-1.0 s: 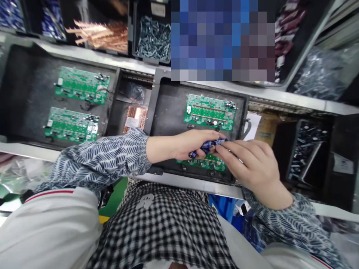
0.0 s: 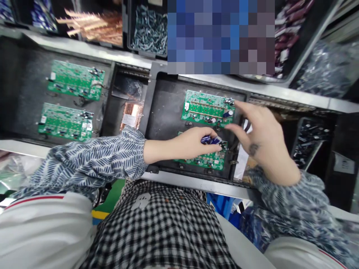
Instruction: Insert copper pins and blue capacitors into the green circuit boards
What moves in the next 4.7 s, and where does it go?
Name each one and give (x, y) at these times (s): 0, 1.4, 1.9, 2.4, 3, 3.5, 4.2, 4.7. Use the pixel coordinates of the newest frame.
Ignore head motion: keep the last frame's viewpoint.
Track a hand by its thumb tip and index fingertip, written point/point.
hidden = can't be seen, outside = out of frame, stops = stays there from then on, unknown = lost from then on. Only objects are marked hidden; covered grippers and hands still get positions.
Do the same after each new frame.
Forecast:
handful of blue capacitors: (209, 140) (215, 150) (204, 148) (204, 144) (196, 155) (196, 185) (200, 182) (203, 144)
blue capacitor: hidden hidden hidden hidden hidden hidden (205, 179) (221, 157)
left hand: (223, 149)/(215, 145) (245, 172)/(222, 164) (214, 144)/(225, 144) (218, 129)/(217, 139) (207, 146)/(220, 145) (209, 172)/(216, 182) (211, 158)/(209, 176) (208, 142)/(221, 139)
right hand: (224, 125)/(225, 109) (223, 161)/(215, 154) (236, 118)/(234, 116) (234, 119)/(233, 116) (239, 128)/(241, 124) (236, 126)/(239, 122) (210, 178)/(204, 170) (222, 160)/(220, 154)

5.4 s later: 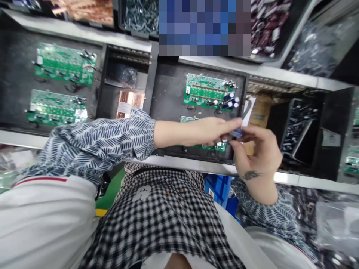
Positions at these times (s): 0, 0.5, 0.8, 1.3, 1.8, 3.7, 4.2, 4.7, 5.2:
blue capacitor: (237, 132) (223, 147) (223, 147) (220, 147) (220, 147) (220, 147) (220, 147) hidden hidden
blue capacitor: hidden hidden hidden (234, 88) (235, 144) (227, 145) hidden hidden hidden
blue capacitor: hidden hidden hidden hidden (227, 115) (229, 151) (226, 148) hidden hidden
maroon capacitor: hidden hidden hidden hidden hidden hidden (219, 126) (193, 98) (191, 99)
left hand: (242, 121)/(232, 140) (198, 28)/(212, 11) unknown
right hand: (231, 141)/(237, 129) (223, 151)/(224, 149) (224, 150)/(223, 148) (245, 138)/(265, 117) (238, 148)/(233, 140) (227, 154)/(228, 152) (221, 145)/(229, 128) (193, 99)/(191, 97) (187, 102)/(188, 98)

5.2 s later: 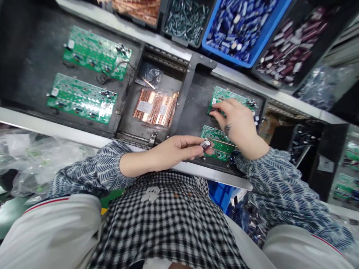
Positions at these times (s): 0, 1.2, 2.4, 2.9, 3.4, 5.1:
black tray with two green circuit boards: (218, 123) (218, 123) (332, 158) hidden hidden hidden
black tray with two green circuit boards: (70, 70) (113, 85) (206, 117) (204, 118) (212, 119) (212, 119)
left hand: (208, 151)/(215, 149) (157, 153)/(159, 140) (168, 142)/(164, 135) outside outside outside
right hand: (211, 112)/(210, 108) (220, 121)/(223, 106) (282, 178)/(287, 160) (227, 156)/(232, 146) (239, 157)/(240, 148) (250, 104)/(250, 108)

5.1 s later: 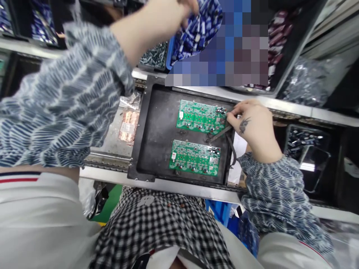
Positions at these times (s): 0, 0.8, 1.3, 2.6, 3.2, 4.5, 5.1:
left hand: (191, 16)/(196, 15) (198, 87)/(200, 74) unknown
right hand: (229, 115)/(230, 119) (228, 160)/(225, 159) (222, 157)/(220, 158) (232, 119)/(230, 118) (227, 115)/(225, 114) (223, 156)/(219, 154) (221, 155)/(218, 155)

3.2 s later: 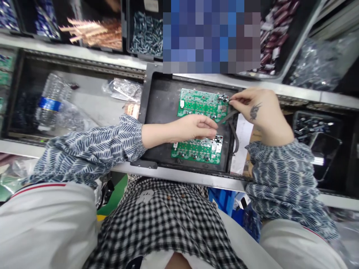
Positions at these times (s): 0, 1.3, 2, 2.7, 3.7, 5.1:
copper pin strip: hidden hidden (222, 117) (196, 101) (199, 104) (203, 103)
copper pin strip: hidden hidden (217, 107) (191, 72) (192, 82) (191, 142)
left hand: (214, 134)/(217, 129) (109, 22)/(103, 21) (207, 120)/(203, 123) (184, 79)/(181, 86) (179, 85)/(180, 94) (97, 24)/(106, 29)
right hand: (229, 102)/(227, 102) (226, 143)/(221, 142) (224, 143)/(220, 143) (203, 103)/(197, 104) (203, 114)/(199, 113) (195, 147)/(188, 143)

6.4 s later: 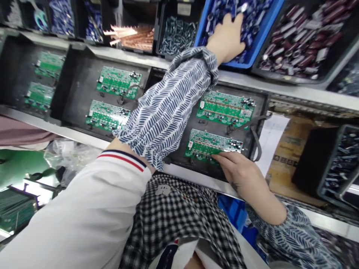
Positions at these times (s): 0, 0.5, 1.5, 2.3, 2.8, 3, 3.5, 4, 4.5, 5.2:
handful of blue capacitors: hidden (241, 32) (229, 13) (227, 138) (228, 144) (227, 144) (224, 137) (219, 146) (222, 148) (221, 143)
blue capacitor: hidden hidden hidden (270, 113) (248, 113) (247, 113) stops
blue capacitor: hidden hidden hidden hidden hidden hidden (242, 135) (246, 122) (241, 122) (241, 122)
left hand: (241, 46)/(240, 16) (241, 39)/(244, 24) (243, 4)/(244, 5) (233, 131)/(244, 134) (240, 134)/(242, 141) (240, 137)/(235, 142) (244, 136)/(241, 135) (237, 139)/(236, 144) (245, 141)/(237, 149) (230, 137)/(232, 141)
right hand: (223, 161)/(209, 157) (219, 162)/(209, 157) (250, 109)/(250, 98) (264, 119)/(261, 108) (245, 114)/(240, 114) (243, 114)/(243, 117) (240, 134)/(240, 133) (245, 122)/(246, 120) (242, 128)/(242, 124) (258, 121)/(251, 122)

